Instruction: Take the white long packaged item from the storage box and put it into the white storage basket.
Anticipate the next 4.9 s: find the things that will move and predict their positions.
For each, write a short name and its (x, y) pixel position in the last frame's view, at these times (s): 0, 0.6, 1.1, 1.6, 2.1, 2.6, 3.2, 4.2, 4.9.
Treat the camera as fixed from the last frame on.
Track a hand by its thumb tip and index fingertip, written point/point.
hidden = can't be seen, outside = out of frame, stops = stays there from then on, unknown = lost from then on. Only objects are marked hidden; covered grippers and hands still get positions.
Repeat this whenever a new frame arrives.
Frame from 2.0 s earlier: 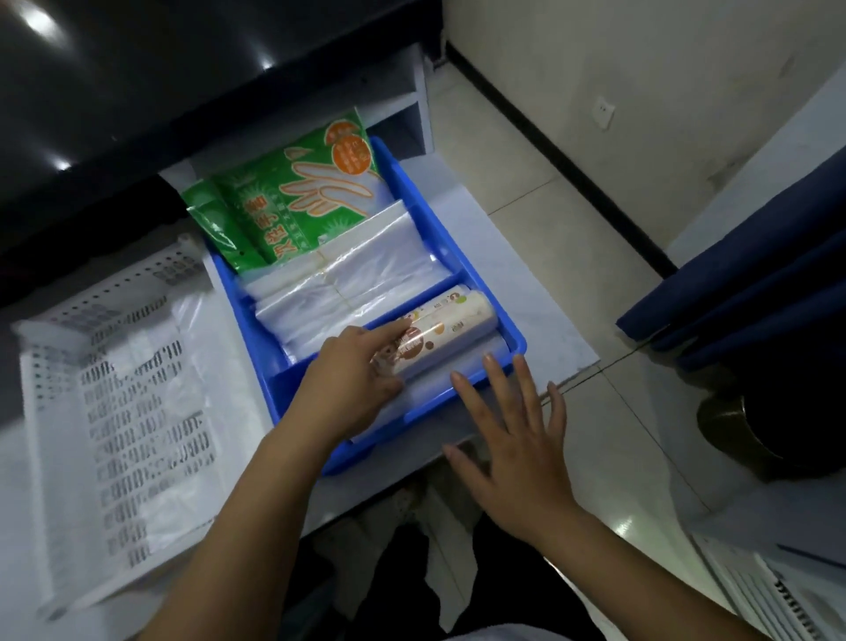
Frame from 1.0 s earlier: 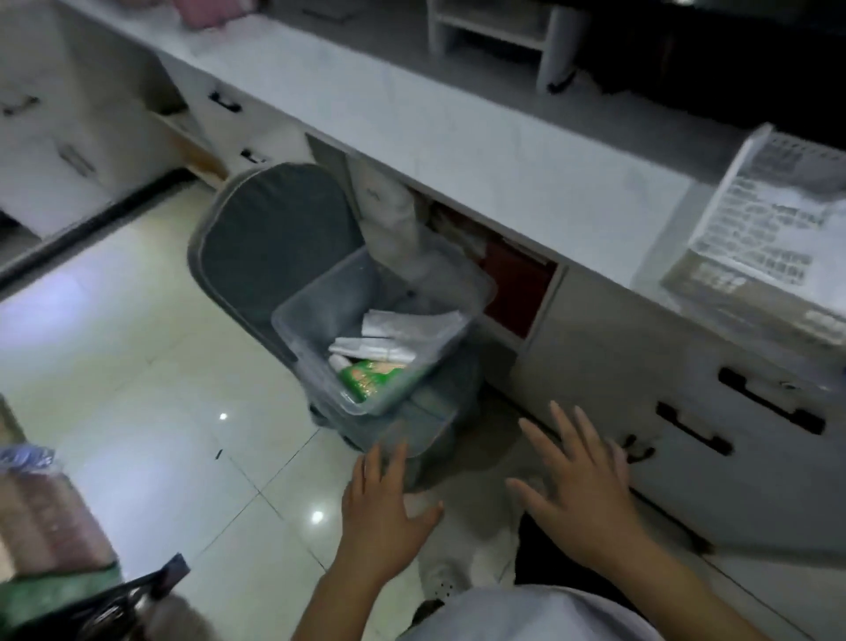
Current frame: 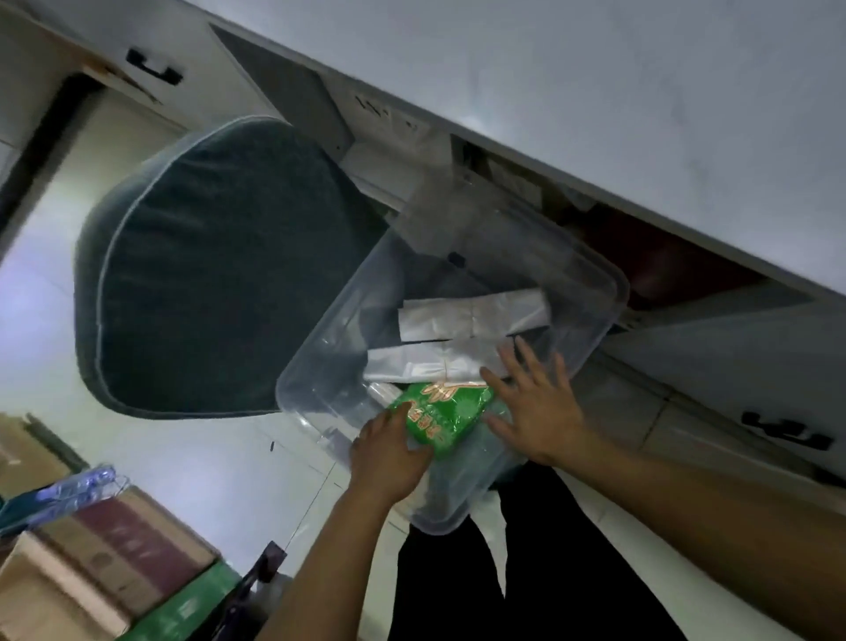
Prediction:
banded white plastic bag bundle: (473, 316) (478, 312) (479, 318) (431, 354) (566, 432) (558, 465) (556, 484) outside hidden
banded white plastic bag bundle: (436, 362) (436, 362) (436, 362) (436, 362) (436, 362) (458, 365) (468, 342) (670, 581) outside
left hand: (428, 445)/(407, 400) (451, 327)/(455, 298) (445, 314)/(458, 299) (412, 371)/(419, 353) (505, 469)/(523, 445) (446, 386)/(448, 350) (456, 354)/(455, 343) (662, 616)/(698, 522) outside
right hand: (482, 410)/(483, 364) (485, 404)/(495, 365) (494, 409)/(504, 373) (487, 383)/(507, 339) (576, 453)/(582, 413) (565, 476)/(578, 446) (565, 495)/(572, 469) outside unknown

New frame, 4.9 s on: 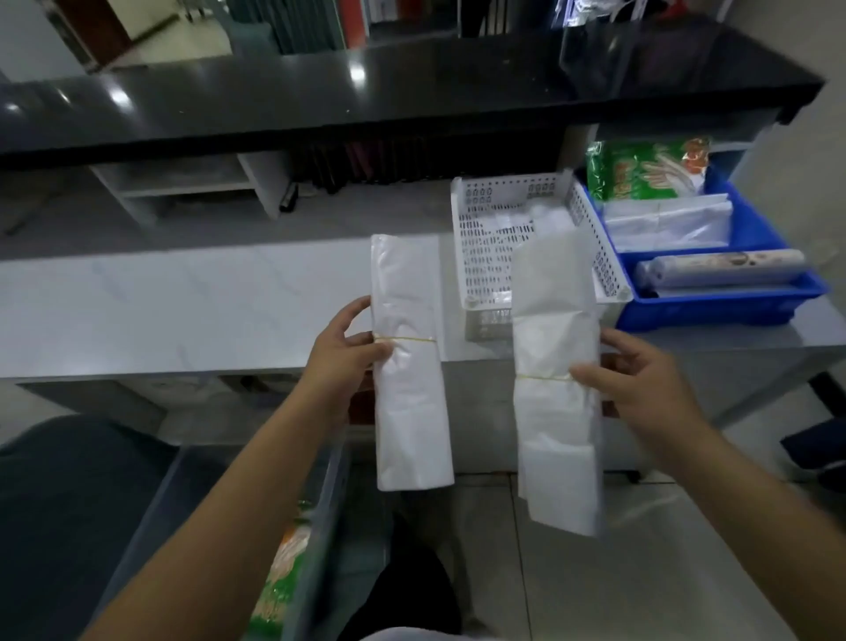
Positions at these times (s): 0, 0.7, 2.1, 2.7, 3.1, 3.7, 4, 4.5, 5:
banded white plastic bag bundle: (556, 381) (473, 176) (490, 186) (516, 123) (516, 123) hidden hidden hidden hidden
banded white plastic bag bundle: (408, 359) (426, 275) (427, 274) (413, 259) (475, 193) (502, 233) (489, 251) stops
left hand: (391, 350)/(381, 302) (409, 260)/(412, 240) (431, 280)/(411, 259) (406, 260)/(401, 237) (467, 200)/(452, 166) (460, 230)/(457, 215) (460, 241)/(463, 219) (461, 239)/(464, 213) (458, 235)/(456, 216)
right hand: (568, 371)/(574, 330) (518, 221)/(517, 211) (467, 269)/(475, 233) (487, 193)/(489, 190) (491, 185)/(494, 151) (508, 226)/(509, 193) (487, 259)/(483, 230) (479, 289)/(472, 228) (475, 255)/(481, 211)

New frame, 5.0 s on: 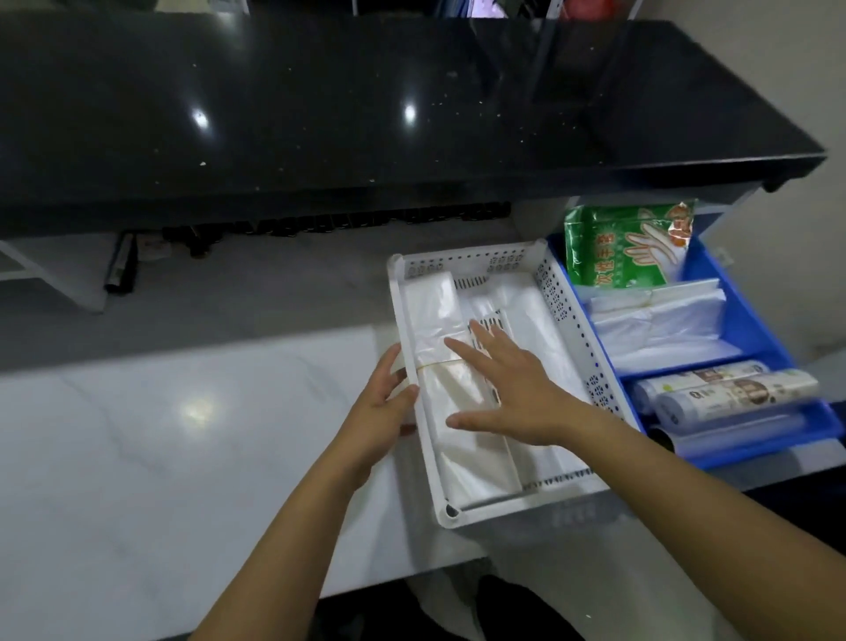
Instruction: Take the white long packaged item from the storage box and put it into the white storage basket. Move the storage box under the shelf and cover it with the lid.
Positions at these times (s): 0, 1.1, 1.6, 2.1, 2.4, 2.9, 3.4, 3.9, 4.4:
left hand: (414, 376)/(407, 339) outside outside outside outside outside outside outside outside
right hand: (447, 421)/(446, 336) outside outside outside outside outside outside outside outside

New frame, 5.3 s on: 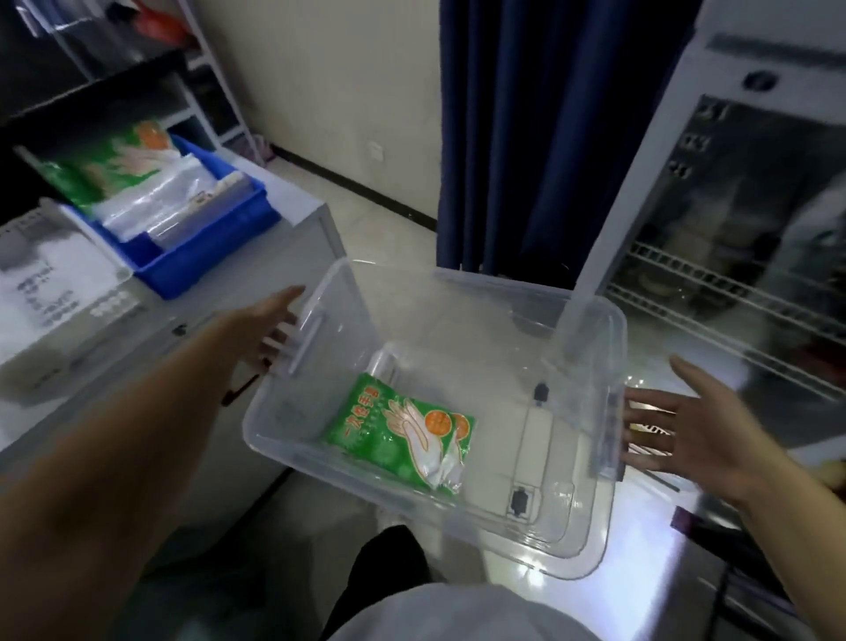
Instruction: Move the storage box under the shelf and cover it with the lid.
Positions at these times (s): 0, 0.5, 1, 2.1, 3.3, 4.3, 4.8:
clear plastic storage box: (443, 410) (447, 276) (425, 190) (272, 104) (62, 97) outside (10, 74)
left hand: (303, 291)/(303, 333) (378, 127)/(373, 173) (367, 75)/(362, 110) (172, 57)/(184, 80) outside outside outside
right hand: (656, 361)/(610, 401) (600, 253)/(561, 292) (530, 144)/(504, 155) (303, 16)/(305, 31) (59, 18)/(74, 39) (6, 25)/(15, 41) (37, 38)/(36, 54)

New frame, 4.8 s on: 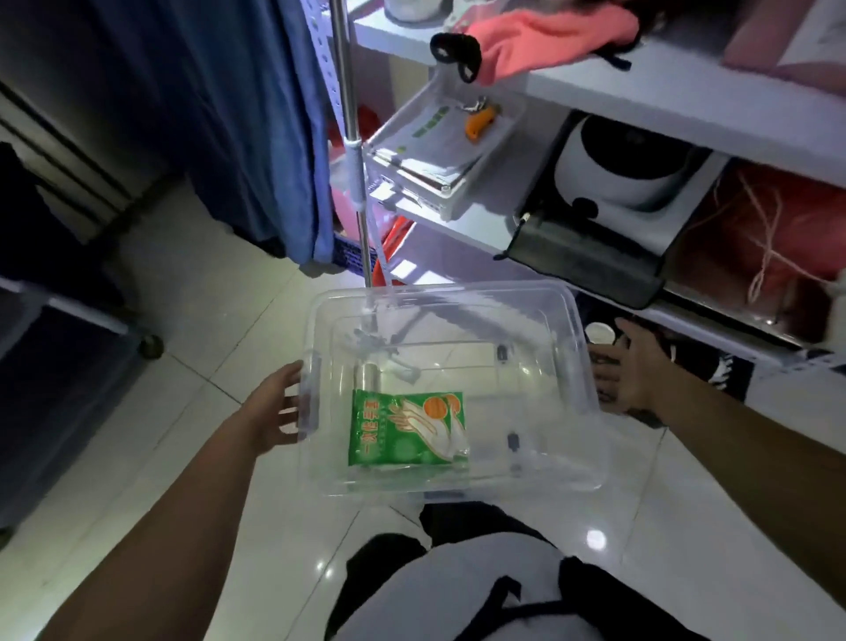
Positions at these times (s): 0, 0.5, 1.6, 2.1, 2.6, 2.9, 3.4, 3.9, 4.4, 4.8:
clear plastic storage box: (449, 390) (442, 401) (468, 396) (461, 402) stops
clear plastic box lid: hidden hidden (473, 287) (473, 287) (486, 285) (469, 301) (428, 354) (443, 367) (460, 394) (457, 399)
left hand: (305, 366)/(316, 382) (350, 334)/(351, 338) (421, 338)/(422, 340) (433, 330)/(439, 302) (455, 302)/(461, 276) (438, 314)/(455, 306) (411, 349)/(422, 342) (396, 294)/(397, 277) (448, 314)/(448, 293) (432, 371)/(438, 347)
right hand: (609, 319)/(579, 353) (570, 401)/(550, 419) (548, 411)/(530, 421) (496, 424)/(521, 417) (490, 426)/(516, 420) (489, 427)/(514, 422) (477, 396)/(511, 398) (513, 406)/(527, 403) (529, 431)/(546, 434) (508, 426)/(526, 420)

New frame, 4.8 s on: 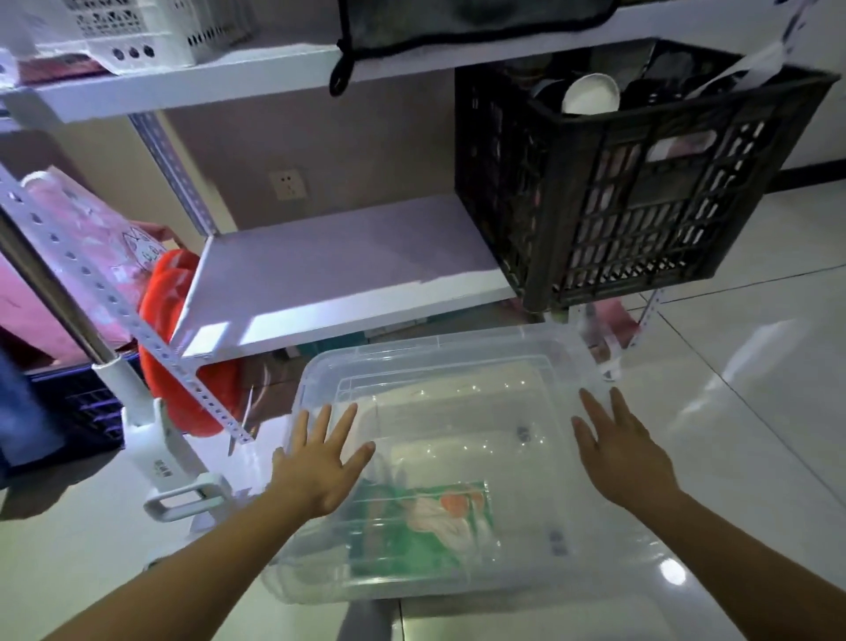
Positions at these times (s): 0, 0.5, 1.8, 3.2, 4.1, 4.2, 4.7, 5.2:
clear plastic storage box: (463, 476) (463, 476) (463, 476) (466, 486) (460, 497) (464, 488) (445, 469) (379, 293)
clear plastic box lid: (460, 449) (461, 451) (464, 460) (463, 463) (445, 423) (451, 420) (450, 419) (357, 204)
left hand: (371, 445)/(350, 402) (336, 426)/(302, 391) (420, 518)/(409, 451) (251, 591)/(274, 566) (230, 517)/(254, 495) (213, 509)/(235, 484) (139, 549)/(185, 512) (63, 375)/(106, 351)
right hand: (578, 421)/(586, 392) (478, 444)/(490, 387) (587, 417)/(629, 401) (673, 505)/(644, 501) (661, 447)/(644, 441) (673, 454)/(650, 450) (693, 446)/(657, 430) (606, 255)/(585, 251)

